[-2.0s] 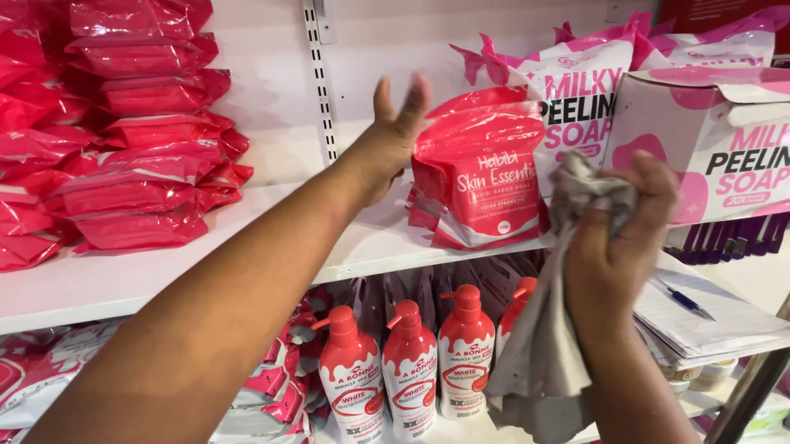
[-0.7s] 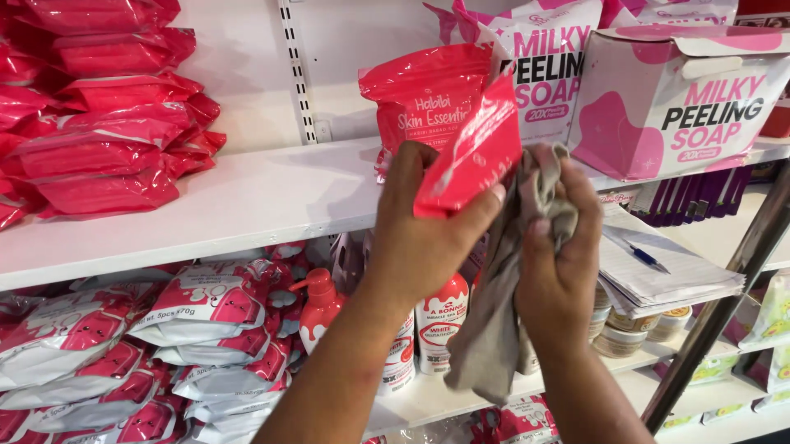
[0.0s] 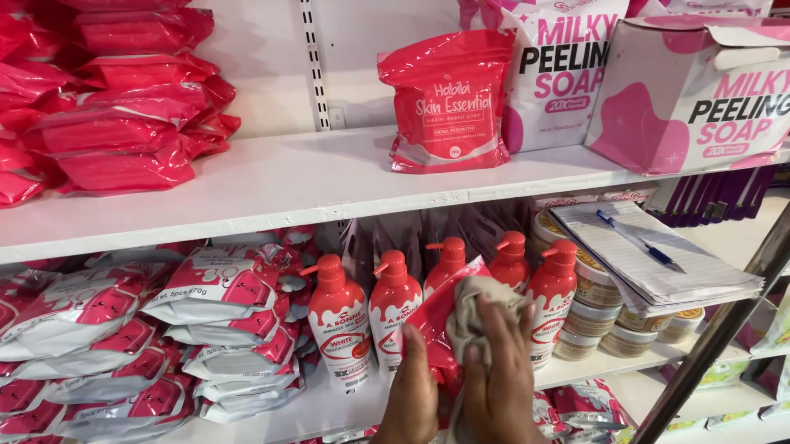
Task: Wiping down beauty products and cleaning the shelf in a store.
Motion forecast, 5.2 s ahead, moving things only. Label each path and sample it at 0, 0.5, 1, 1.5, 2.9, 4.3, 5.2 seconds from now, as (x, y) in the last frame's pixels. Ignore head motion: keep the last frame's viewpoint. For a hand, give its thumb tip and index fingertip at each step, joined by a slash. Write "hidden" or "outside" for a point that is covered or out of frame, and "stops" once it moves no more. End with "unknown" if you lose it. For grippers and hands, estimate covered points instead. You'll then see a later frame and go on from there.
grey cleaning cloth: (479, 323) (487, 331) (487, 341) (489, 424) (553, 351) (528, 418) (460, 333)
red Habibi soap pouch: (442, 323) (445, 338) (445, 331) (471, 329) (439, 336) (528, 306) (405, 310)
left hand: (403, 327)/(453, 305) (393, 330)/(453, 305) (389, 320)/(441, 298) (390, 301)/(435, 285) (398, 309)/(430, 297) (469, 333)/(458, 293) (382, 337)/(399, 323)
right hand: (473, 352)/(484, 309) (481, 321)/(496, 277) (489, 340)/(501, 294) (519, 373)/(529, 324) (588, 330)/(570, 302) (558, 369)/(563, 306) (419, 371)/(434, 321)

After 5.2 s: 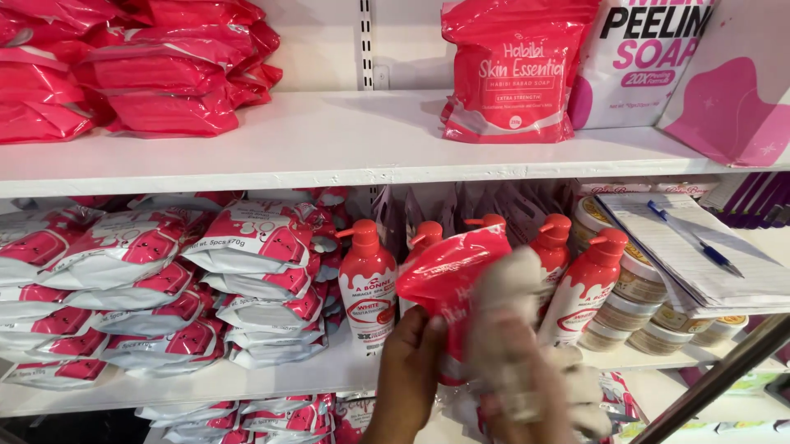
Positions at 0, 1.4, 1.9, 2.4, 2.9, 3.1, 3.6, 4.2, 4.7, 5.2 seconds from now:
grey cleaning cloth: (525, 327) (283, 296) (218, 210) (220, 217) (225, 233) (233, 222) (238, 232) (236, 249) (414, 268) (601, 254)
red Habibi soap pouch: (454, 296) (298, 165) (230, 34) (238, 26) (239, 56) (238, 54) (221, 53) (219, 63) (162, 57) (162, 57)
red Habibi soap pouch: (515, 72) (515, 72) (515, 72) (515, 72) (515, 72) (515, 72) (515, 72) (515, 72) (515, 72) (530, 94)
left hand: (432, 320)/(447, 308) (145, 167)/(151, 104) (158, 113)/outside (145, 78)/outside (161, 110)/(166, 11) (163, 108)/(157, 10) (168, 100)/(139, 11) (169, 66)/(148, 20) (295, 32)/(269, 2) (528, 122)/(483, 101)
right hand: (480, 360)/(496, 312) (293, 239)/(297, 155) (192, 94)/(194, 27) (228, 96)/(229, 38) (223, 110)/(223, 48) (211, 119)/(237, 29) (207, 165)/(217, 71) (230, 160)/(226, 94) (435, 184)/(414, 151) (643, 192)/(630, 152)

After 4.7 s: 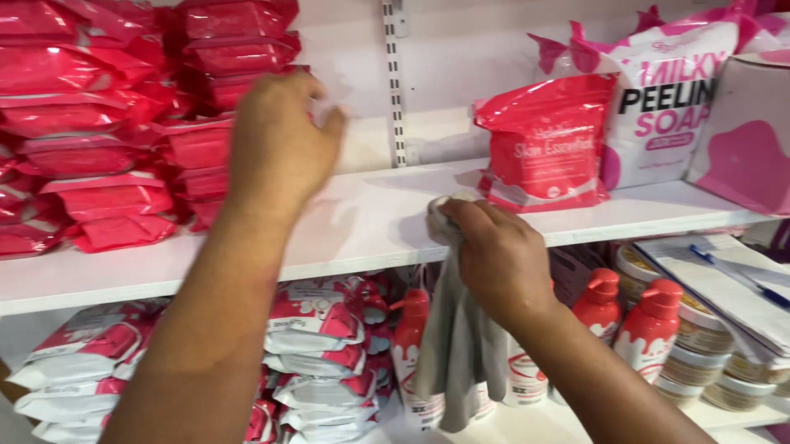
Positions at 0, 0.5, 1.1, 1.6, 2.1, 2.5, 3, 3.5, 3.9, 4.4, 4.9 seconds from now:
grey cleaning cloth: (459, 314) (640, 290) (640, 280) (628, 328) (631, 349) (628, 372) (636, 400) (644, 402) (638, 434) (601, 407) (643, 385)
red Habibi soap pouch: (547, 142) (545, 149) (569, 289) (561, 357) (573, 359) (573, 348) (585, 367) (580, 364) (588, 366) (563, 347) (575, 370)
left hand: (343, 119)/(322, 99) (549, 172)/(504, 156) (599, 322)/(562, 281) (541, 357)/(554, 359) (556, 365)/(566, 359) (548, 358)/(562, 347) (566, 381)/(578, 342) (530, 356)/(548, 334) (552, 353)/(531, 337) (559, 372)/(560, 347) (517, 359)/(549, 346)
right hand: (471, 235)/(449, 207) (671, 227)/(651, 192) (627, 328)/(659, 270) (614, 358)/(613, 309) (618, 367)/(631, 323) (620, 403)/(624, 351) (616, 419)/(647, 357) (674, 385)/(649, 346) (615, 407)/(628, 361) (618, 390)/(638, 343) (635, 402)/(634, 352)

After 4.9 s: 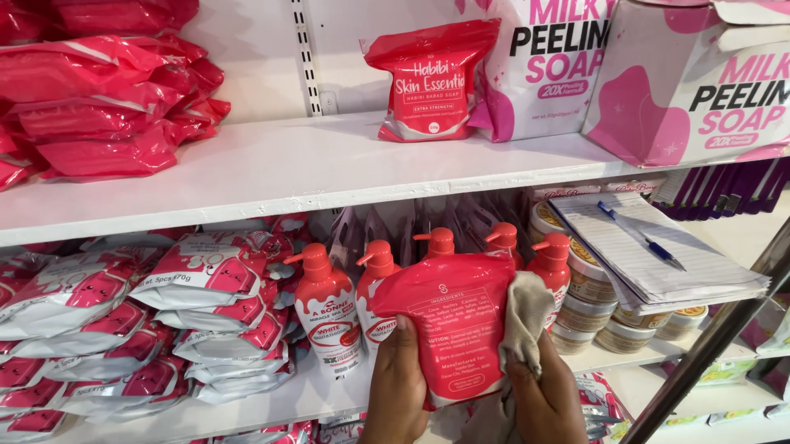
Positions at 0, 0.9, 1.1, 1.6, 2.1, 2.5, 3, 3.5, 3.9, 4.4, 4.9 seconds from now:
grey cleaning cloth: (522, 339) (493, 339) (483, 323) (491, 362) (396, 330) (248, 266) (197, 195) (169, 233) (205, 257) (203, 254) (405, 254)
red Habibi soap pouch: (452, 327) (423, 333) (422, 331) (449, 305) (303, 285) (129, 115) outside (79, 24) (68, 24) (63, 15) (58, 37)
left hand: (397, 318)/(437, 305) (431, 352)/(449, 357) (400, 342)/(422, 328) (396, 393)/(398, 311) (314, 355)/(264, 308) (144, 220)/(13, 123) (55, 34)/outside (43, 27)/outside (174, 98)/(128, 15) (170, 89)/(132, 6) (369, 116)/(341, 72)
right hand: (512, 355)/(519, 309) (451, 368)/(459, 316) (460, 358)/(468, 310) (454, 363)/(474, 306) (366, 320)/(386, 274) (210, 223)/(237, 145) (119, 54)/outside (168, 155)/(118, 101) (175, 189)/(166, 146) (149, 221)/(174, 160) (409, 228)/(394, 156)

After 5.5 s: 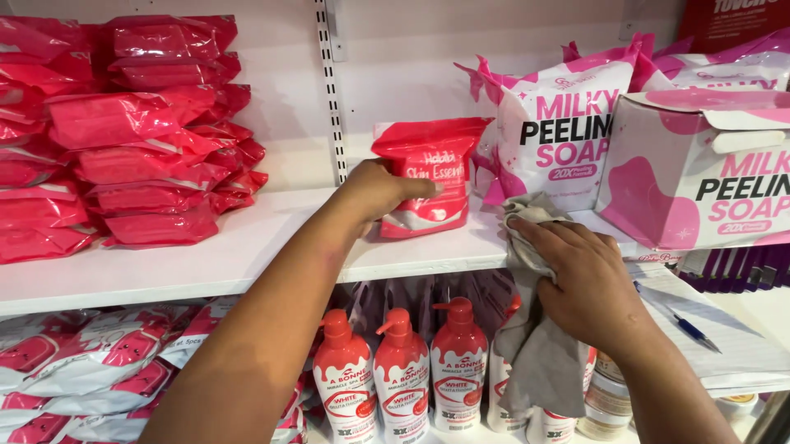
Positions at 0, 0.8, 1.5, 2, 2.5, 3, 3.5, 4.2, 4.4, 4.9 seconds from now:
grey cleaning cloth: (537, 321) (450, 326) (461, 348) (482, 424) outside (471, 438) (442, 425) (464, 413) (473, 433) (444, 421)
red Habibi soap pouch: (428, 176) (398, 284) (397, 347) (403, 345) (427, 361) (398, 353) (415, 354) (407, 385) (410, 382) (407, 363)
left hand: (434, 194)/(423, 185) (356, 284)/(389, 304) (378, 350)/(403, 342) (344, 323)/(385, 314) (361, 323)/(404, 317) (388, 364)/(410, 332) (382, 365)/(408, 348) (367, 368)/(411, 348) (346, 348)/(401, 335) (385, 351)/(401, 335)
right hand: (552, 281)/(519, 218) (401, 379)/(400, 322) (425, 389)/(447, 331) (499, 389)/(517, 335) (469, 422)/(506, 347) (467, 418)/(520, 365) outside/(422, 413) (451, 397)/(470, 345) (519, 364)/(519, 318) outside/(466, 407)

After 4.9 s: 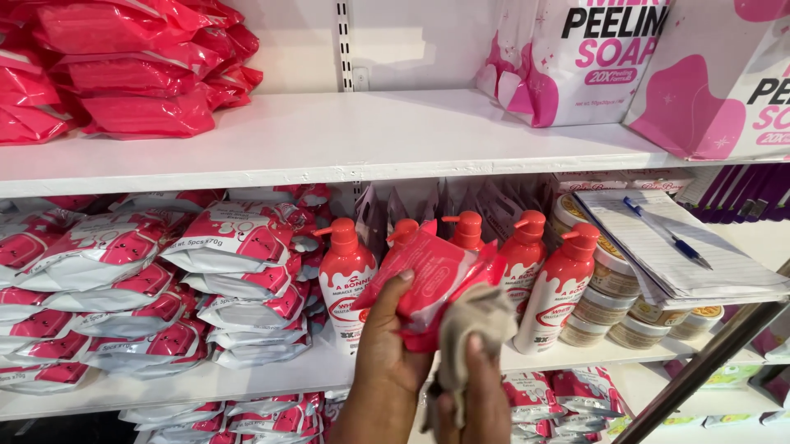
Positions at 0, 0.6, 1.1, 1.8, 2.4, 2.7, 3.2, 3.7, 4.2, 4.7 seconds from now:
grey cleaning cloth: (472, 339) (512, 338) (540, 349) (594, 329) (457, 287) (298, 251) (238, 213) (253, 210) (252, 219) (289, 241)
red Habibi soap pouch: (430, 286) (429, 291) (449, 289) (542, 299) (369, 248) outside outside outside outside outside
left hand: (405, 276)/(418, 262) (419, 293)/(413, 260) (474, 300)/(441, 253) (558, 374)/(538, 307) (368, 320)/(346, 256) (147, 125)/outside outside outside outside (146, 122)/(104, 56)
right hand: (466, 372)/(495, 325) (537, 328)/(553, 281) (597, 360)/(601, 293) (577, 326)/(579, 271) (415, 341)/(463, 225) (277, 155)/(279, 66) (212, 80)/outside (215, 108)/(196, 40) (199, 120)/(225, 72) (244, 143)/(262, 95)

